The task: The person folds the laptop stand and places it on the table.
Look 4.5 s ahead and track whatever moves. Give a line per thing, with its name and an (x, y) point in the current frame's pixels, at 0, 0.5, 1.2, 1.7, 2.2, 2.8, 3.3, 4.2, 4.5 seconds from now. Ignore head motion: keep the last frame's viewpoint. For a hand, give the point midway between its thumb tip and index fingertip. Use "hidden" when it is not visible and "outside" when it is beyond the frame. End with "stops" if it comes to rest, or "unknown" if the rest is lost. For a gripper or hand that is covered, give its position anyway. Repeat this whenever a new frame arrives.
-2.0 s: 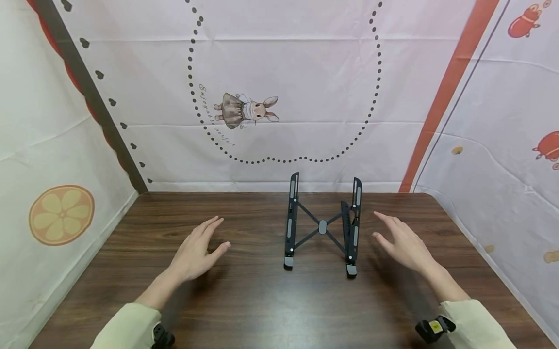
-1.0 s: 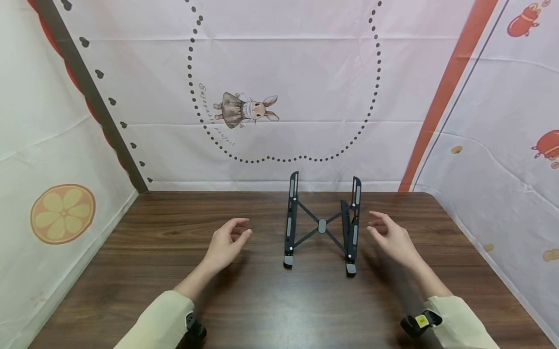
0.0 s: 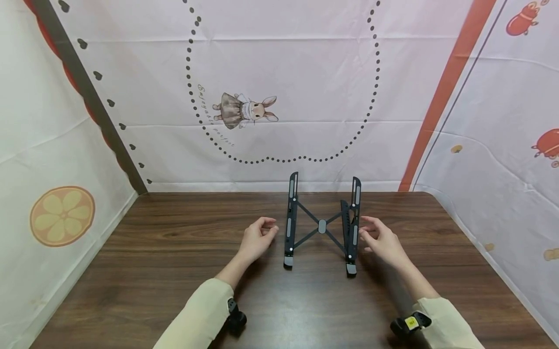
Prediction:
black folding laptop stand: (322, 227) (322, 227) (322, 227) (315, 226) (305, 226) (294, 225) (288, 225) stops
left hand: (273, 225) (284, 225) (284, 228) (278, 230) (268, 231) (257, 232) (251, 231) stops
right hand: (359, 225) (355, 228) (353, 230) (344, 230) (334, 231) (323, 228) (317, 227) stops

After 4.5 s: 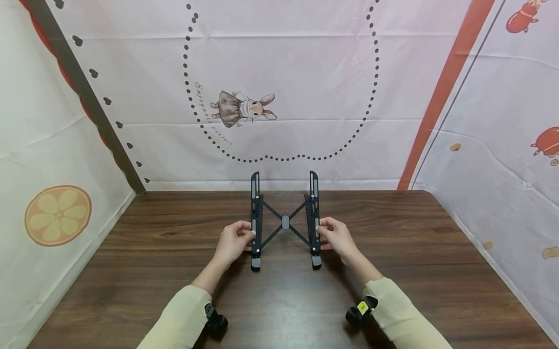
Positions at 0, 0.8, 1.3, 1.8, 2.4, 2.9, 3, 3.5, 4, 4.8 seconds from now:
left hand: (250, 232) (252, 231) (257, 230) (261, 231) (265, 231) (267, 231) (267, 231) (272, 230) (276, 231) (280, 232)
right hand: (313, 227) (310, 228) (308, 228) (307, 228) (304, 228) (301, 228) (300, 228) (297, 228) stops

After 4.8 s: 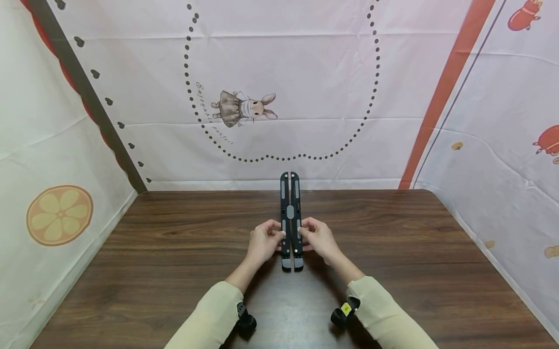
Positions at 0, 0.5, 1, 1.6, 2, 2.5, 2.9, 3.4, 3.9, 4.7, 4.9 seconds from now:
left hand: (281, 231) (284, 231) (284, 231) (284, 231) (282, 238) (288, 254) (292, 254) (291, 256) (283, 254) (270, 248) (268, 247)

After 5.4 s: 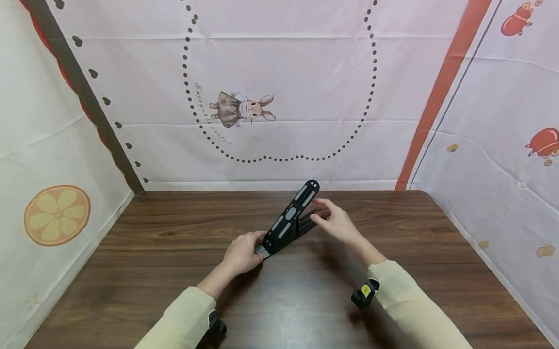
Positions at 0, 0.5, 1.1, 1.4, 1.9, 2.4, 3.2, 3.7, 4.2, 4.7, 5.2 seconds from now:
black folding laptop stand: (291, 215) (290, 217) (289, 219) (288, 219) (288, 218) (284, 217) (278, 216) (273, 215) stops
left hand: (260, 244) (257, 242) (252, 239) (251, 238) (248, 243) (244, 239) (236, 233) (231, 230) (242, 228) (250, 226) (251, 223)
right hand: (308, 209) (315, 194) (312, 197) (312, 198) (312, 199) (308, 199) (302, 201) stops

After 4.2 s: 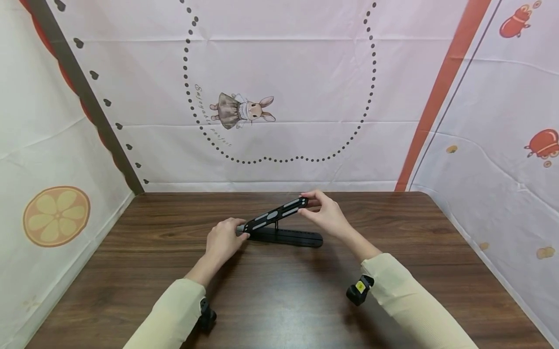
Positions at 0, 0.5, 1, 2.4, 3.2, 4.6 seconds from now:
left hand: (242, 228) (250, 227) (251, 224) (251, 224) (253, 221) (257, 215)
right hand: (297, 203) (297, 203) (298, 201) (308, 240) (309, 249) (304, 262)

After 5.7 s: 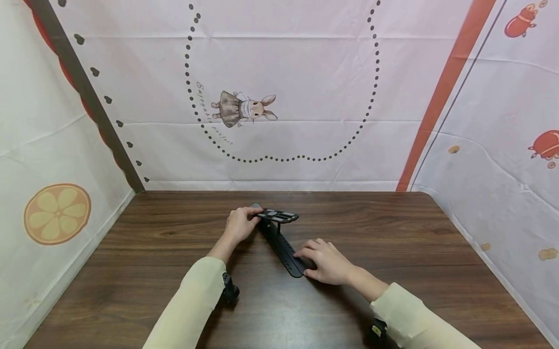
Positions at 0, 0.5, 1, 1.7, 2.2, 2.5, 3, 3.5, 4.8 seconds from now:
black folding laptop stand: (275, 218) (275, 218) (277, 219) (281, 219) (284, 220) stops
left hand: (258, 213) (255, 215) (257, 213) (265, 211) (271, 210) (274, 209) (279, 208) (278, 208) (275, 213)
right hand: (295, 266) (295, 266) (295, 268) (295, 269) (294, 268) (295, 269) (295, 269) (290, 270) (294, 248)

